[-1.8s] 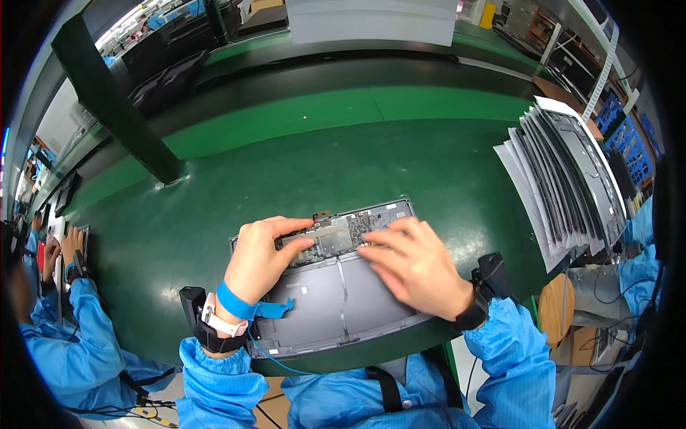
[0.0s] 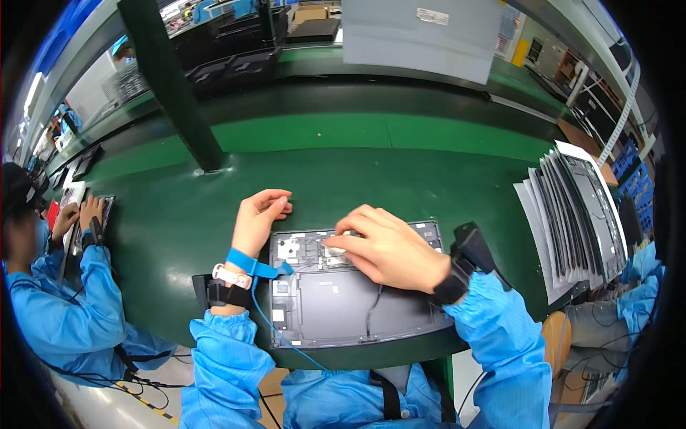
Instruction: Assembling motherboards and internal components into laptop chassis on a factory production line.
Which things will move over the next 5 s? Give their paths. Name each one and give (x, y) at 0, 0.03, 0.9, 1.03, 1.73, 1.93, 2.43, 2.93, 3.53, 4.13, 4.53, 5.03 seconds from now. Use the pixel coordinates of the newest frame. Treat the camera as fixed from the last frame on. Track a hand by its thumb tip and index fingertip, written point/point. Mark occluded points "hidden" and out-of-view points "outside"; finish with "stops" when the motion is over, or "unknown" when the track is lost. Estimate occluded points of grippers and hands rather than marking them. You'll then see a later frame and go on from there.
gray laptop chassis with motherboard: (359, 286) (359, 286) (359, 286) (359, 286) (361, 281) (366, 276) (397, 140) (288, 113) (337, 83) stops
left hand: (284, 198)/(292, 198) (281, 194)/(290, 196) (286, 191)/(293, 199) (287, 192)/(295, 200) (270, 185)/(279, 197) (261, 181)/(273, 192) (278, 191)/(282, 192) (289, 208)/(292, 210) (290, 206)/(291, 208) (293, 217)/(293, 213) stops
right hand: (357, 258)/(340, 246) (345, 254)/(327, 242) (337, 260)/(329, 250) (349, 265)/(348, 246) (432, 278)/(417, 276) (432, 268)/(413, 270) (444, 146)/(431, 148) (331, 102)/(321, 109) (374, 50)/(354, 40) unknown

